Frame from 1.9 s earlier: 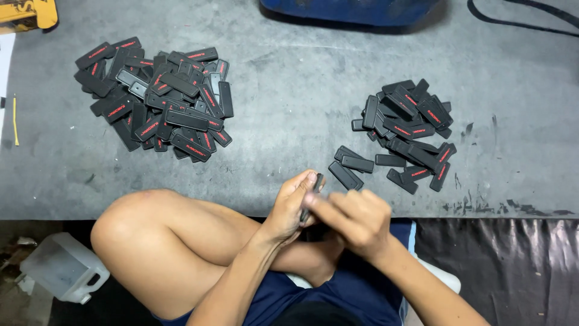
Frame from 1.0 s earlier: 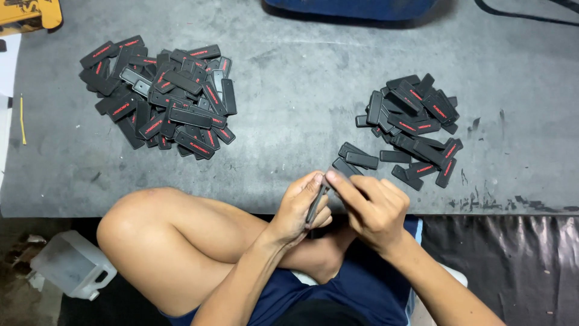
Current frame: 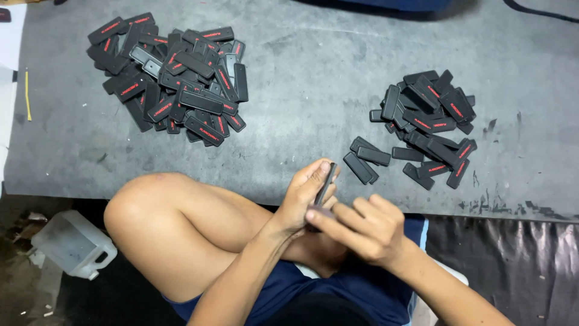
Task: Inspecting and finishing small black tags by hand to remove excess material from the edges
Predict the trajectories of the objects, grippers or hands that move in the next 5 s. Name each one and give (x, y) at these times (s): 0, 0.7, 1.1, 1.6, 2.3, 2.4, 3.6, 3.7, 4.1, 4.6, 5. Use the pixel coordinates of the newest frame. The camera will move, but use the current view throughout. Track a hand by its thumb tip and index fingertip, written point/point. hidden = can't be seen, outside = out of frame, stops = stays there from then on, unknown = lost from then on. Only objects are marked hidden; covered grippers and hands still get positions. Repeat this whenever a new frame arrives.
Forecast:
black tag with red lettering: (325, 187) (328, 204) (336, 210) (339, 212) (320, 188) (320, 190) (323, 188) (325, 189) (327, 188) (342, 173) (345, 189)
small brown sandpaper strip: (323, 214) (395, 159) (372, 187) (366, 170) (358, 171) (364, 166) (332, 204) (334, 204) (373, 175) (374, 193) (378, 198)
left hand: (327, 162)/(334, 179) (332, 177)/(338, 199) (347, 191)/(349, 203) (349, 196)/(348, 203) (321, 163)/(328, 184) (322, 165)/(330, 187) (323, 167)/(332, 185) (323, 169)/(332, 185) (325, 165)/(332, 172) (325, 172)/(330, 168) (350, 197)/(352, 188)
right hand: (328, 219)/(310, 210) (390, 161)/(382, 138) (356, 202)/(367, 160) (367, 183)/(354, 161) (321, 194)/(359, 143) (325, 185)/(365, 134) (331, 215)/(319, 199) (336, 216)/(321, 198) (365, 180)/(366, 153) (353, 194)/(392, 158) (359, 204)/(393, 159)

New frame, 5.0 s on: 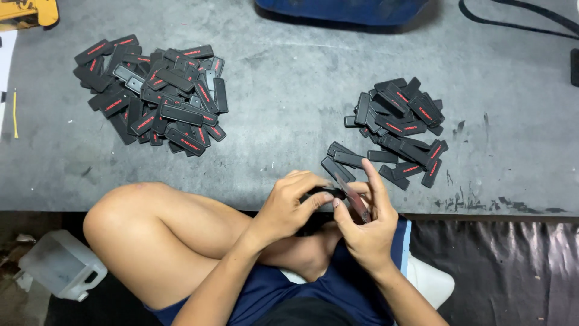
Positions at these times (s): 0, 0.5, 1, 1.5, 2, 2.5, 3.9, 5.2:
black tag with red lettering: (324, 192) (311, 211) (304, 219) (296, 210) (302, 213) (303, 214) (291, 226) (289, 211)
small brown sandpaper strip: (355, 199) (330, 214) (315, 223) (308, 219) (312, 216) (309, 210) (311, 202) (316, 211)
left hand: (327, 199)/(329, 191) (313, 208)/(315, 205) (305, 220)/(306, 214) (297, 209)/(299, 206) (306, 213)/(307, 206) (304, 213)/(308, 205) (282, 200)/(294, 217) (282, 206)/(281, 196)
right hand: (338, 206)/(366, 162) (333, 220)/(331, 203) (316, 228)/(313, 213) (312, 227)/(307, 212) (317, 226)/(312, 208) (314, 220)/(308, 203) (317, 212)/(309, 194) (304, 222)/(309, 183)

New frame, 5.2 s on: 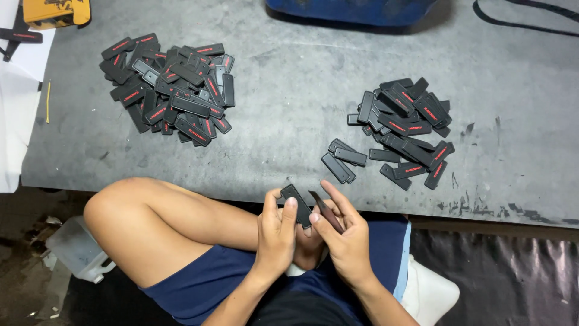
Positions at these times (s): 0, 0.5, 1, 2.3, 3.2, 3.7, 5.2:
black tag with red lettering: (298, 206) (311, 201) (296, 217) (181, 108) stops
black tag with red lettering: (336, 168) (336, 168) (336, 168) (349, 171) (311, 219) (304, 224) (302, 219)
small brown sandpaper strip: (327, 212) (322, 199) (311, 209) (356, 172) (351, 176) (311, 204) (310, 219)
left hand: (293, 204)/(294, 196) (319, 227)/(315, 215) (284, 200)/(289, 193) (306, 181)/(313, 184) (304, 186)/(316, 209) (303, 190)/(309, 210) (302, 193)/(312, 212)
right hand: (313, 222)/(322, 185) (324, 216)/(314, 205) (314, 230)/(300, 202) (345, 176)/(359, 156) (342, 178)/(347, 151) (318, 212)/(310, 194) (314, 233)/(301, 216)

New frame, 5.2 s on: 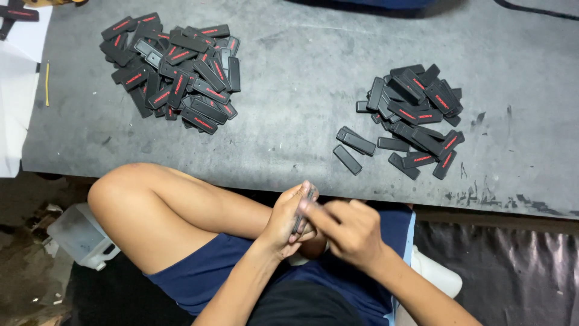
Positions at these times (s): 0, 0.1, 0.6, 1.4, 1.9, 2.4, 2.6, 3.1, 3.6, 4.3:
small brown sandpaper strip: (311, 208) (307, 222) (306, 218) (316, 195) (316, 201) (309, 221) (304, 226) (304, 225) (310, 217) (318, 195)
right hand: (315, 223)/(302, 206) (312, 237)/(293, 219) (309, 230)/(295, 215) (331, 205)/(319, 187) (332, 213)/(316, 193) (317, 232)/(294, 215) (310, 235)/(292, 225) (305, 236)/(295, 222) (307, 234)/(301, 214) (333, 203)/(317, 186)

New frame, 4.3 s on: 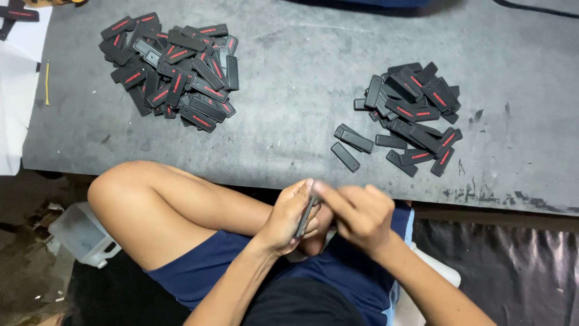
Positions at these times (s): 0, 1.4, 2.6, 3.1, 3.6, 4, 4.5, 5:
black tag with red lettering: (305, 216) (313, 220) (307, 201) (301, 194) (305, 197) (306, 199) (305, 193) (293, 190)
small brown sandpaper strip: (318, 193) (348, 176) (320, 204) (312, 200) (316, 200) (316, 203) (314, 198) (315, 208)
left hand: (308, 178)/(312, 200) (314, 201)/(317, 205) (310, 201)/(314, 197) (304, 195)/(307, 189) (311, 197)/(314, 192) (307, 198)/(311, 196) (307, 195)/(313, 192) (290, 185)/(298, 191)
right hand: (333, 201)/(317, 184) (333, 187)/(345, 151) (324, 214)/(317, 194) (318, 210)/(310, 191) (323, 213)/(314, 192) (323, 215)/(314, 195) (320, 209)/(311, 188) (321, 218)/(312, 199)

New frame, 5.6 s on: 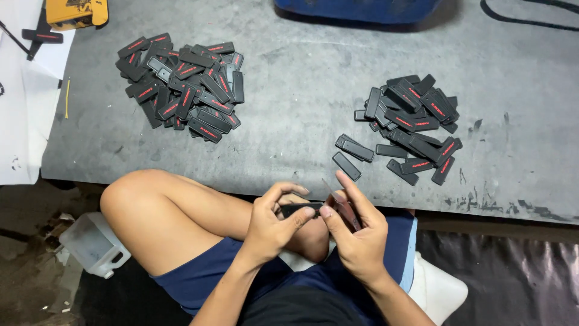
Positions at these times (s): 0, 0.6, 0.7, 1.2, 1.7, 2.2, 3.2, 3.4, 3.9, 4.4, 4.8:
black tag with red lettering: (301, 209) (294, 208) (296, 205) (299, 216) (298, 215) (299, 213) (299, 225) (298, 224) (300, 222) (299, 216) (299, 207)
small brown sandpaper strip: (344, 208) (301, 229) (293, 228) (307, 199) (306, 200) (298, 233) (312, 202) (303, 230) (303, 227) (306, 205) (303, 226)
left hand: (311, 216)/(306, 193) (283, 178)/(299, 196) (289, 180)/(303, 197) (297, 180)/(310, 205) (298, 181)/(307, 207) (297, 188)/(303, 212) (300, 190)/(313, 210) (298, 189)/(306, 216) (301, 190)/(309, 212) (299, 184)/(308, 203) (298, 184)/(306, 200)
right hand: (324, 215)/(339, 177) (296, 244)/(299, 218) (299, 240)/(293, 220) (314, 208)/(307, 190) (311, 208)/(304, 191) (300, 243)/(293, 228) (323, 212)/(311, 193) (302, 241)/(300, 225) (305, 242)/(298, 220) (314, 215)/(304, 199) (302, 236)/(293, 224)

